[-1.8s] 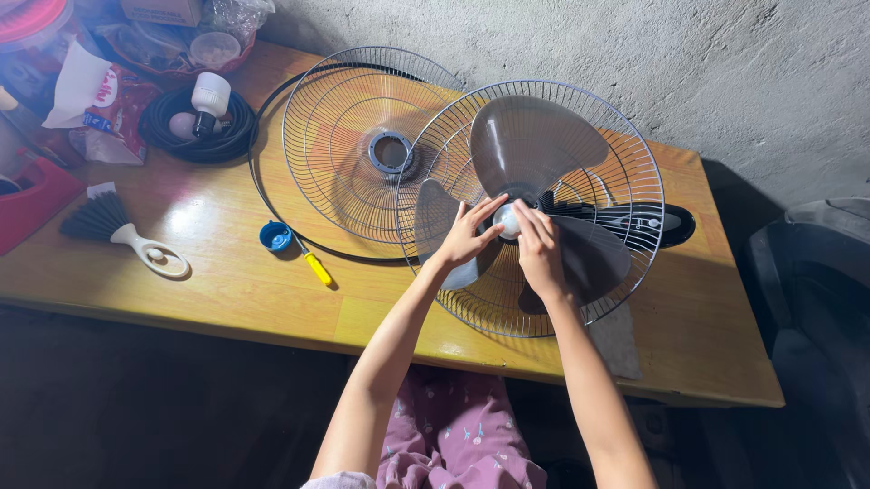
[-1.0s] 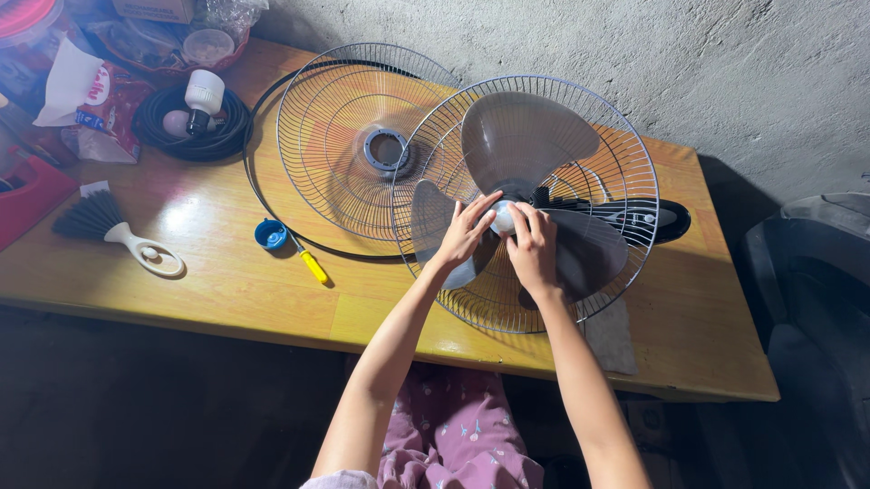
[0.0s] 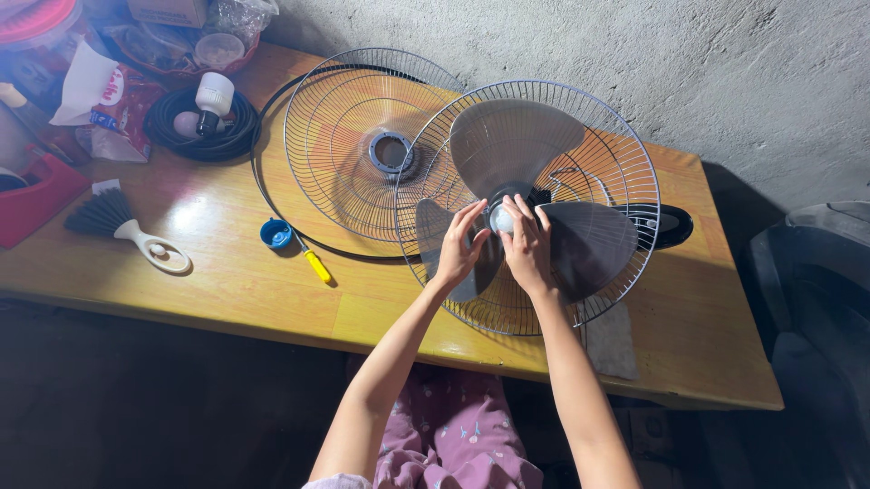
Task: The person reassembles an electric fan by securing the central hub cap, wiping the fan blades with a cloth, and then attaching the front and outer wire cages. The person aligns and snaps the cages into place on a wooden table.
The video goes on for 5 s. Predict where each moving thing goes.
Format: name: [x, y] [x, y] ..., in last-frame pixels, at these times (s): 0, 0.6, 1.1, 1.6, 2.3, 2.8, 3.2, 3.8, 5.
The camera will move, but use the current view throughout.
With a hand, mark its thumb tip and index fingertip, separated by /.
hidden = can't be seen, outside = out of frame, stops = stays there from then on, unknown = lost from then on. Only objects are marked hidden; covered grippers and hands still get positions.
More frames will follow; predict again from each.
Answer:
left hand: [488, 234]/[484, 202] [488, 238]/[489, 214] [485, 229]/[492, 199] [484, 243]/[493, 219] [497, 229]/[501, 201] [499, 233]/[494, 210] [498, 235]/[493, 219] [497, 238]/[493, 208] [493, 245]/[489, 213]
right hand: [501, 231]/[505, 206] [508, 232]/[512, 211] [516, 230]/[513, 206] [524, 221]/[520, 197] [509, 237]/[522, 199] [522, 250]/[522, 222] [535, 239]/[517, 206] [539, 253]/[522, 219] [535, 247]/[520, 216]

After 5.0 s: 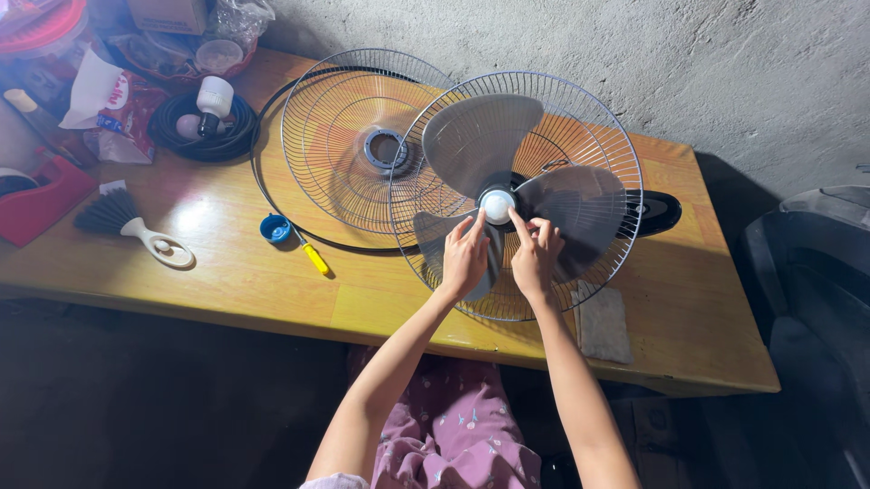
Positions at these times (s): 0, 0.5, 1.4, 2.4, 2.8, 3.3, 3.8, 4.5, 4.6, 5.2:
left hand: [486, 240]/[481, 209] [502, 248]/[469, 212] [510, 254]/[471, 206] [505, 256]/[476, 207] stops
right hand: [527, 241]/[512, 211] [521, 239]/[511, 206] [492, 225]/[499, 200] [481, 220]/[492, 188] [490, 218]/[501, 199] [503, 219]/[497, 194] [487, 218]/[499, 201] [500, 223]/[506, 203] [490, 227]/[502, 205] [494, 222]/[486, 201]

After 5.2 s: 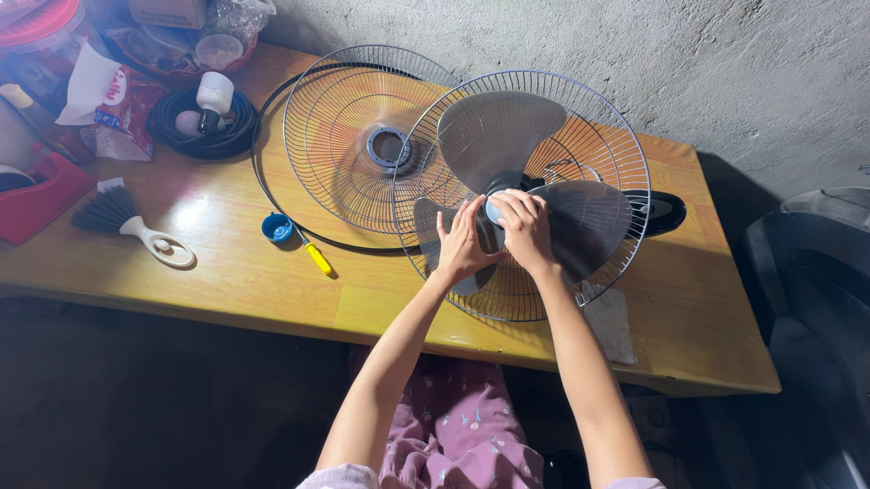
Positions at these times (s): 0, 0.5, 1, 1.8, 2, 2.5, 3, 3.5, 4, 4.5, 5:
right hand: [500, 220]/[492, 199] [501, 222]/[513, 201] [490, 212]/[502, 198] [504, 224]/[512, 205] [493, 220]/[504, 198] [481, 225]/[483, 214] [492, 219]/[515, 202] [493, 217]/[497, 197] [500, 223]/[514, 198] [494, 216]/[500, 197] [514, 230]/[517, 208]

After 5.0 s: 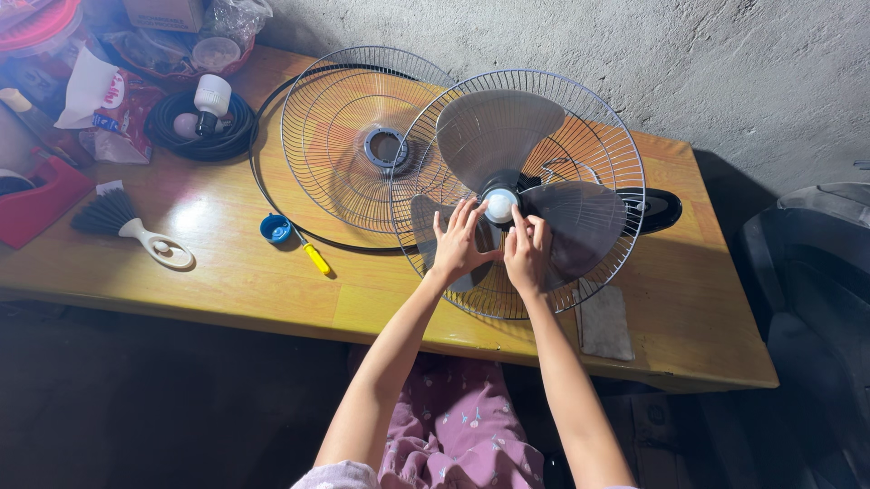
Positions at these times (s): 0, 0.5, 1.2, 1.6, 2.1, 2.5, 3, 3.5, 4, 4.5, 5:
right hand: [512, 229]/[514, 207] [521, 218]/[503, 192] [524, 233]/[513, 198] [526, 227]/[506, 194] [527, 240]/[515, 207] [527, 234]/[510, 196] [525, 236]/[510, 200] [528, 235]/[510, 197] [520, 253]/[511, 214] [525, 239]/[511, 198] [521, 244]/[513, 203]

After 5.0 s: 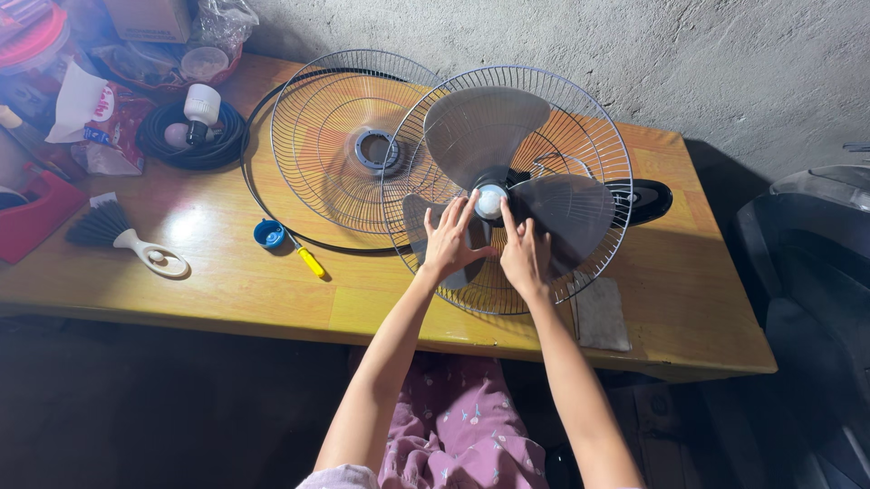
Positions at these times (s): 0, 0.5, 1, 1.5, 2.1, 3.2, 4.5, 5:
right hand: [514, 241]/[504, 201] [514, 242]/[503, 203] [494, 218]/[506, 198] [477, 210]/[491, 198] [478, 217]/[490, 195] [482, 214]/[491, 195] [482, 213]/[491, 195] [493, 216]/[506, 192]

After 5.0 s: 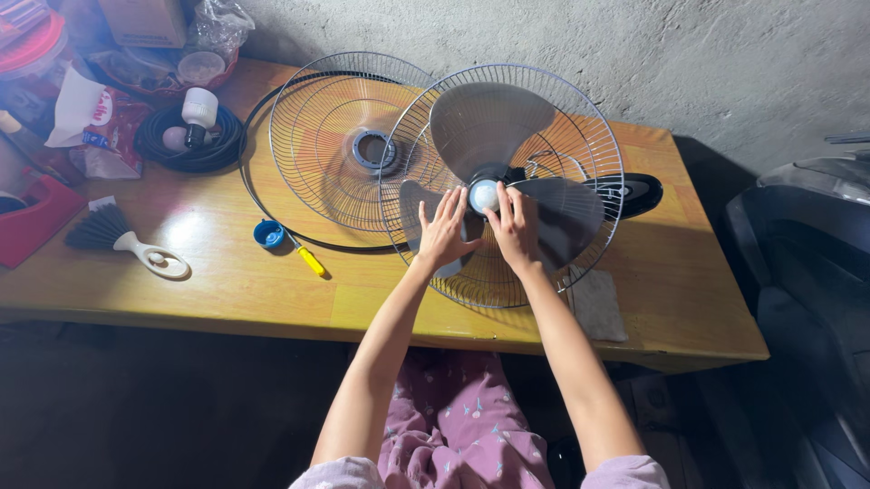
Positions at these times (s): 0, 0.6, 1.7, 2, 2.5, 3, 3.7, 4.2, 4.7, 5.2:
white wiping cloth: [597, 306] [597, 306] [597, 290] [531, 241] [533, 213] [531, 260] [536, 239] [545, 195] [543, 245] [553, 202]
left hand: [483, 246]/[463, 189] [548, 265]/[540, 266] [599, 273]/[590, 253] [531, 239]/[541, 228] [486, 213]/[484, 174] [492, 221]/[484, 179] [489, 221]/[484, 176] [496, 219]/[479, 175] [491, 213]/[476, 174] [492, 213]/[478, 173]
right hand: [487, 210]/[500, 186] [592, 253]/[594, 255] [602, 227]/[622, 209] [534, 231]/[544, 208] [496, 198]/[493, 174] [514, 269]/[502, 240] [516, 246]/[502, 221] [534, 210]/[519, 184] [530, 261]/[525, 233] [518, 220]/[533, 191]

